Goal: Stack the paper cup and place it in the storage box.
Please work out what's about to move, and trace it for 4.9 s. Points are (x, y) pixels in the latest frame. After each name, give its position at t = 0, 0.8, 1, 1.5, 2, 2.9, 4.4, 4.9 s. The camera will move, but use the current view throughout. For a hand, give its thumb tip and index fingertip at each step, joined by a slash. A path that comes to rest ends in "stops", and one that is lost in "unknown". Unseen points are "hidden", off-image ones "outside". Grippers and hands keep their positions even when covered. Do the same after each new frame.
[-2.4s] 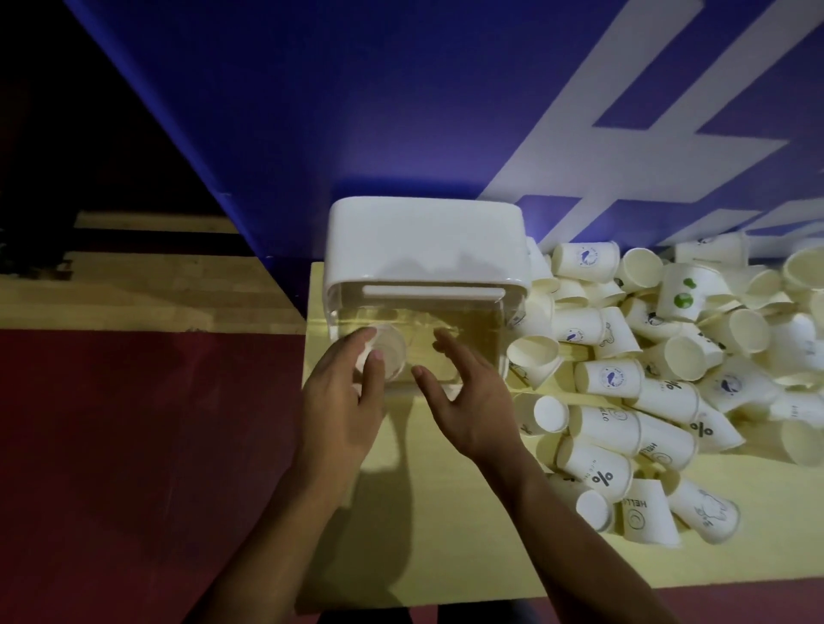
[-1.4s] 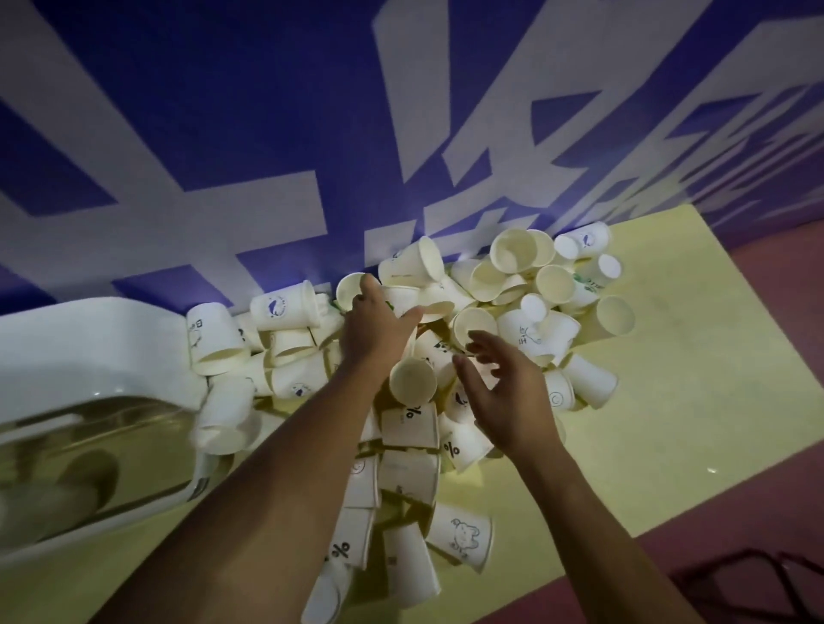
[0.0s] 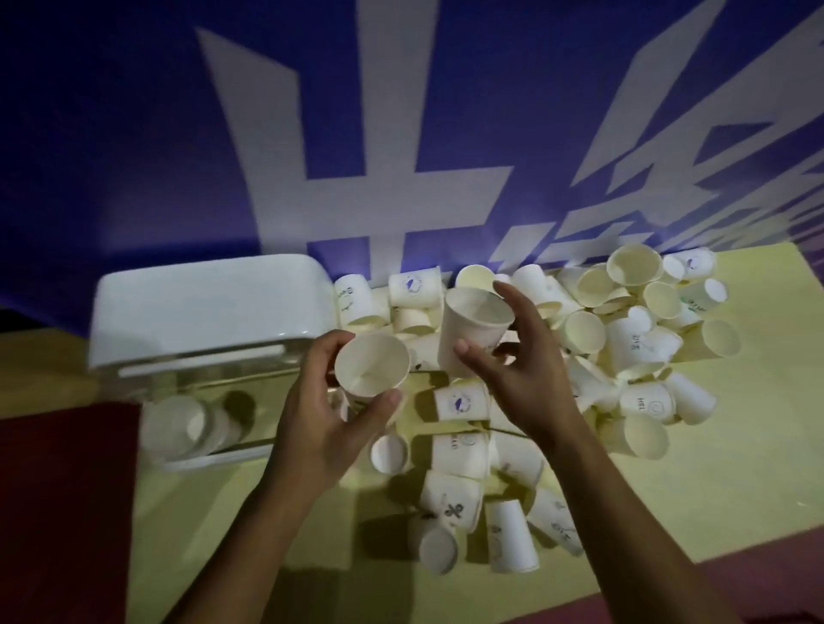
stack of white paper cups: (183, 428) (183, 428) (183, 428) (193, 436) (196, 431) (219, 395) (205, 375) (205, 375)
paper cup with green print: (372, 368) (70, 449) (120, 436) (130, 439) hidden hidden hidden hidden
white paper cup: (472, 329) (206, 429) (217, 426) (166, 419) (168, 427) (197, 390) hidden hidden
white paper cup: (372, 388) (372, 388) (372, 388) (372, 388) (372, 388) (372, 388) (372, 388) (395, 390)
left hand: (397, 392)/(359, 338) (150, 459)/(107, 406) (186, 448)/(151, 395) (165, 426)/(182, 415) (133, 434)/(148, 401) (148, 405)/(175, 403) (401, 389)/(335, 379) (424, 401)/(375, 383)
right hand: (457, 339)/(495, 283) (188, 466)/(227, 386) (200, 462)/(237, 384) (143, 456)/(181, 383) (131, 466)/(182, 395) (179, 420)/(222, 377) (446, 443)/(449, 425) (535, 400)/(562, 372)

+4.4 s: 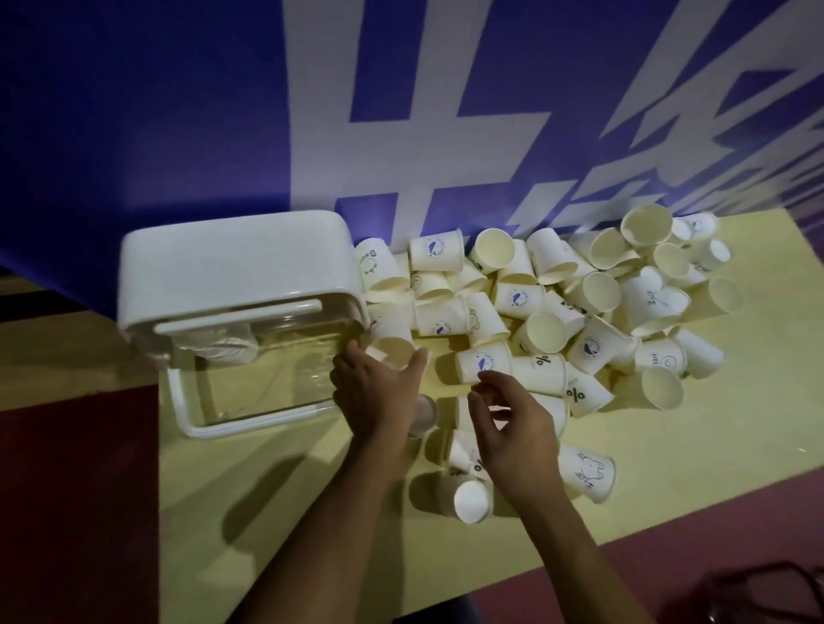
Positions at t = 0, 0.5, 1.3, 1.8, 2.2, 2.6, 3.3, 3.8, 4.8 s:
white paper cup: (390, 337) (420, 349) (474, 332) (309, 366) (306, 375) (315, 373) hidden hidden hidden
white paper cup: (541, 333) (541, 333) (550, 314) (407, 340) (380, 358) (351, 362) (324, 375) stops
left hand: (424, 348)/(355, 343) (448, 358)/(398, 343) (504, 344)/(455, 308) (335, 380)/(291, 336) (321, 394)/(294, 349) (342, 400)/(311, 349) (291, 371)/(301, 350) (290, 373)/(295, 347) (603, 280)/(602, 230)
right hand: (476, 395)/(477, 377) (554, 355)/(579, 328) (530, 329)/(559, 285) (385, 353)/(418, 306) (353, 378)/(389, 327) (324, 390)/(359, 332) (306, 395)/(332, 345) (302, 394)/(332, 342) (661, 317)/(663, 299)

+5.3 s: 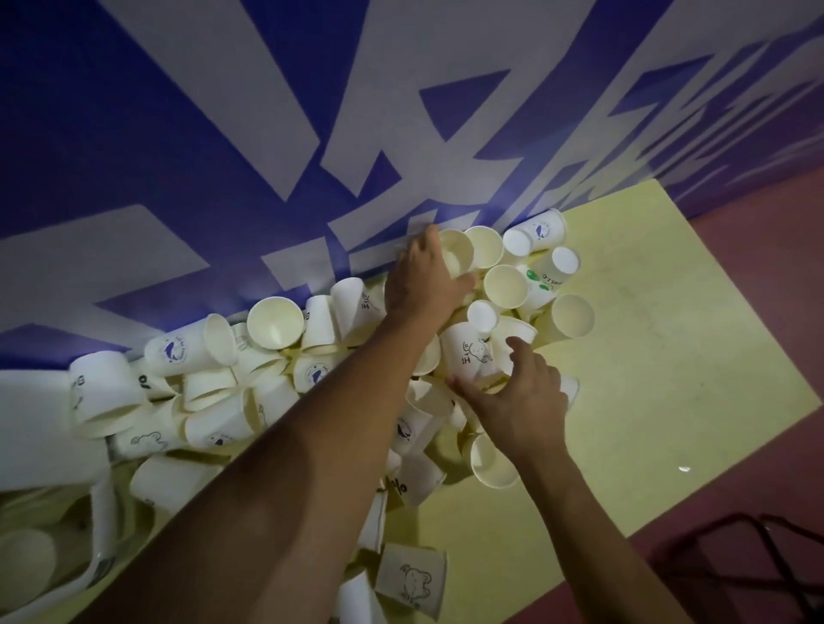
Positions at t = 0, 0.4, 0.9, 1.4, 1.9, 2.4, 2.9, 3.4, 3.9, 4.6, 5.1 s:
white paper cup: (451, 253) (416, 275) (205, 459) outside outside (11, 572) hidden hidden hidden hidden hidden
paper cup with cartoon animal: (469, 352) (472, 350) (334, 439) (48, 595) outside outside outside (3, 576) stops
white paper cup: (355, 310) (355, 310) (355, 310) (355, 310) (355, 310) (355, 310) (355, 310) (355, 310) (355, 310) (355, 310) (366, 328)
left hand: (478, 271)/(431, 223) (450, 293)/(397, 244) (232, 478)/(184, 410) outside outside (33, 613)/outside outside outside (249, 490)/(248, 431) (329, 344)/(375, 291) (360, 345)/(385, 309)
right hand: (450, 374)/(509, 341) (460, 377)/(504, 341) (303, 470)/(358, 389) outside/(59, 552) outside outside outside/(11, 531) outside/(20, 527) (292, 527)/(320, 469) (406, 381)/(438, 341) (391, 366)/(424, 320)

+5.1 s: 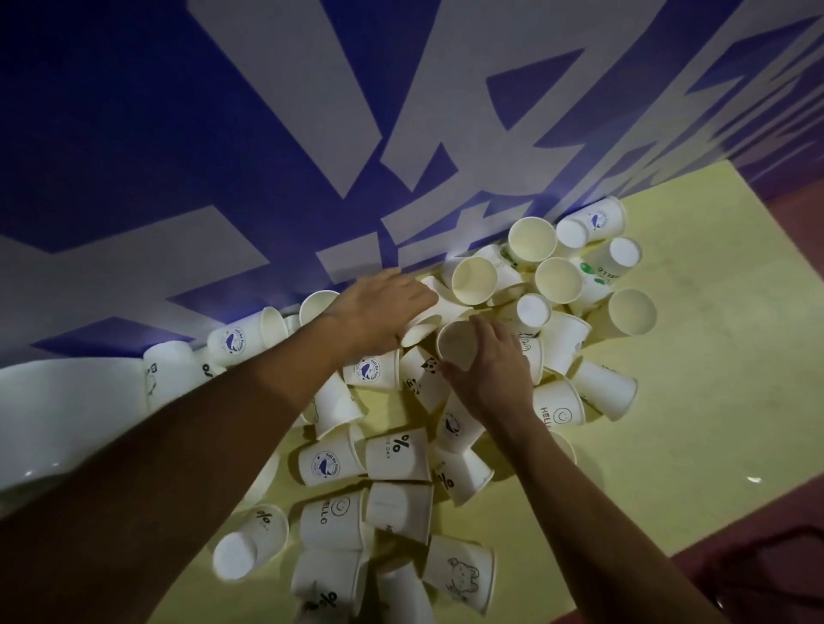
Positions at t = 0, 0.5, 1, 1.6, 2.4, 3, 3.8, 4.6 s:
white paper cup: (415, 322) (342, 389) (197, 488) (142, 522) (31, 608) outside outside outside
white paper cup: (460, 344) (426, 374) (286, 460) (223, 464) (173, 532) (98, 614) (36, 580) (95, 539)
left hand: (408, 338)/(433, 303) (375, 429)/(321, 361) (235, 524)/(160, 468) (168, 556)/(103, 496) outside outside outside outside
right hand: (440, 361)/(474, 315) (409, 395)/(450, 353) (268, 501)/(292, 433) (217, 477)/(232, 482) (178, 511)/(179, 515) (111, 617)/(65, 605) outside/(7, 555) (72, 598)/(82, 509)

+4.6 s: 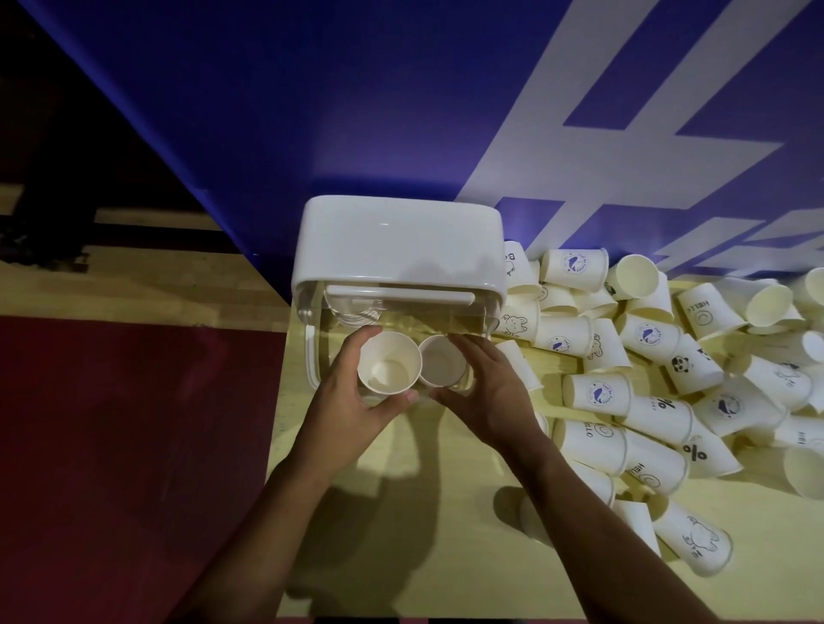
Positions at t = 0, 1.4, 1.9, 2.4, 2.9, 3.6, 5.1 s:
white paper cup: (389, 364) (440, 359) stops
paper cup with blue logo: (649, 336) (649, 336) (649, 336) (649, 336) (660, 339) (717, 323) (435, 407)
white paper cup: (758, 302) (758, 302) (758, 302) (758, 302) (758, 302) (760, 299) (525, 377)
left hand: (415, 392)/(382, 328) (452, 391)/(427, 323) (458, 394)/(431, 323) (647, 390)/(638, 344) (672, 372)/(682, 321) (752, 348)/(715, 297) (457, 431)/(436, 369)
right hand: (430, 393)/(452, 334) (452, 379)/(462, 339) (466, 375)/(482, 332) (655, 398)/(664, 360) (797, 413)/(796, 389) (746, 298)/(795, 284) (500, 413)/(550, 350)

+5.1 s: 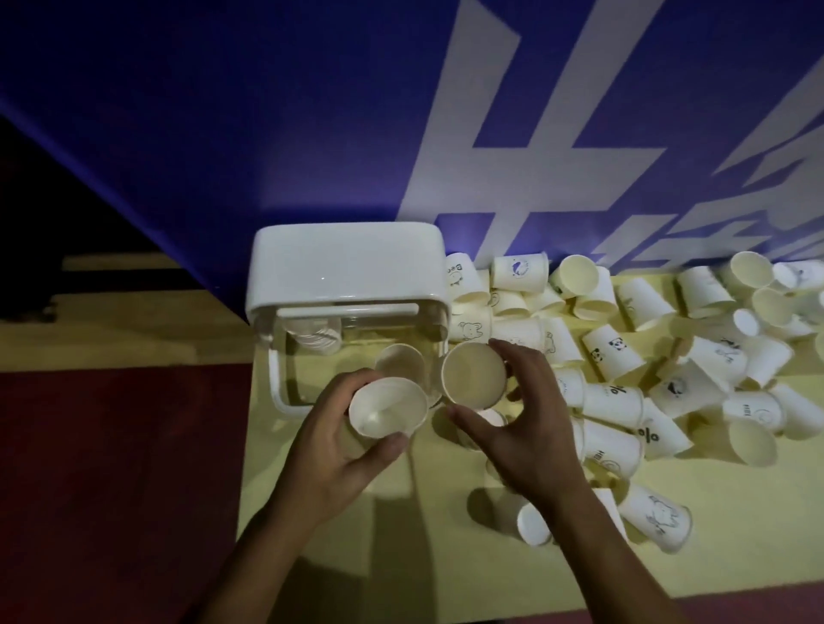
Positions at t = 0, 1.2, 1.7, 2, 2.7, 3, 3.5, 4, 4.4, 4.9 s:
paper cup with blue logo: (385, 412) (370, 379) (402, 367) (401, 370) (406, 369) (406, 369) hidden hidden hidden hidden
white paper cup: (472, 376) (404, 359) hidden hidden hidden hidden hidden hidden hidden hidden
paper cup with blue logo: (730, 325) (730, 325) (730, 325) (730, 325) (730, 325) (730, 325) (730, 325) (732, 323) (690, 317) (698, 314)
left hand: (405, 431)/(384, 376) (391, 411)/(360, 354) (418, 390)/(390, 340) (415, 393)/(385, 341) (498, 403)/(483, 367) (680, 357)/(670, 317) (781, 338)/(769, 294) (761, 323)/(748, 292) (711, 315)/(685, 286) (742, 323)/(711, 274)
right hand: (448, 411)/(489, 348) (415, 374)/(417, 344) (422, 372)/(423, 343) (413, 376)/(415, 349) (523, 365)/(520, 345) (693, 370)/(686, 351) (804, 369)/(795, 352) (810, 335)/(813, 323) (750, 316)/(781, 300) (758, 306)/(791, 288)

